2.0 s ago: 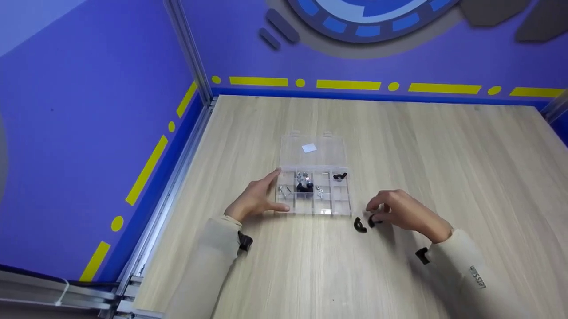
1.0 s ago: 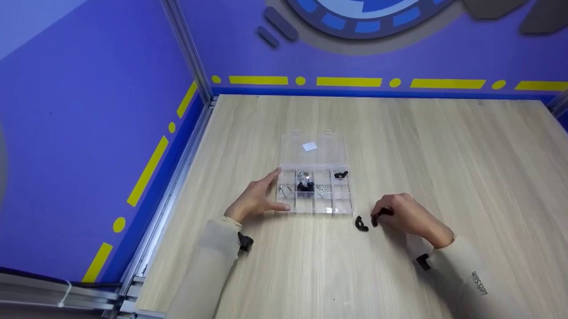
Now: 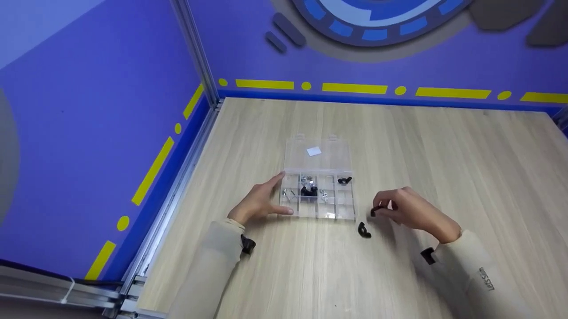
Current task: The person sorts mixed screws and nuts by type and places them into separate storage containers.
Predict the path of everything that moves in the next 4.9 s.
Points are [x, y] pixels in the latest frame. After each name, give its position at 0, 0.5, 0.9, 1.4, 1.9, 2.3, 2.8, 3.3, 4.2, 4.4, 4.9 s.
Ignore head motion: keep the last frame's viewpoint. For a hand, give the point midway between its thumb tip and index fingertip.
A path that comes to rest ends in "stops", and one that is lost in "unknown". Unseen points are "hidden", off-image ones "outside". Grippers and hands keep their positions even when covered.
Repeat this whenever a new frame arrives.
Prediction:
black wing nut: [375, 211] [365, 197] [355, 190] [349, 180] [344, 178] stops
right hand: [378, 216] [369, 201] [361, 195] [355, 185] [350, 183] [348, 184] [349, 184] [349, 185] [365, 191] [375, 201] [391, 219]

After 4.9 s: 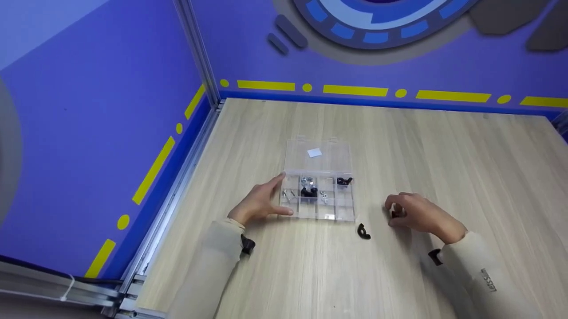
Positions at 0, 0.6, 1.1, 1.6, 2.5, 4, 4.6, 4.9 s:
black wing nut: [396, 214] [397, 213] [397, 214] [395, 217] [370, 204] [344, 178] stops
right hand: [391, 221] [392, 223] [392, 225] [392, 229] [373, 207] [348, 185] stops

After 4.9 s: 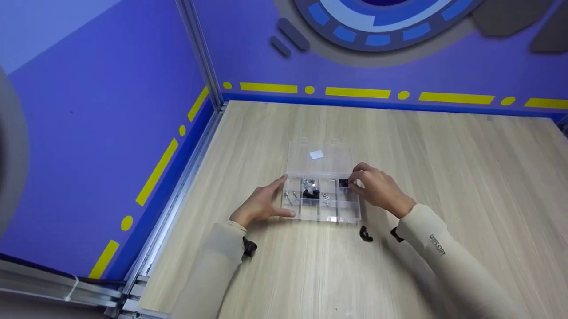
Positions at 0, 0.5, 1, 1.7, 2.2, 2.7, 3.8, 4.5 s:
black wing nut: [365, 235] [365, 235] [365, 235] [366, 221] [373, 205] [364, 189] [345, 179] [343, 183]
right hand: [351, 189] [351, 196] [354, 216] [360, 212] [372, 211] [361, 192] [344, 184] [345, 187]

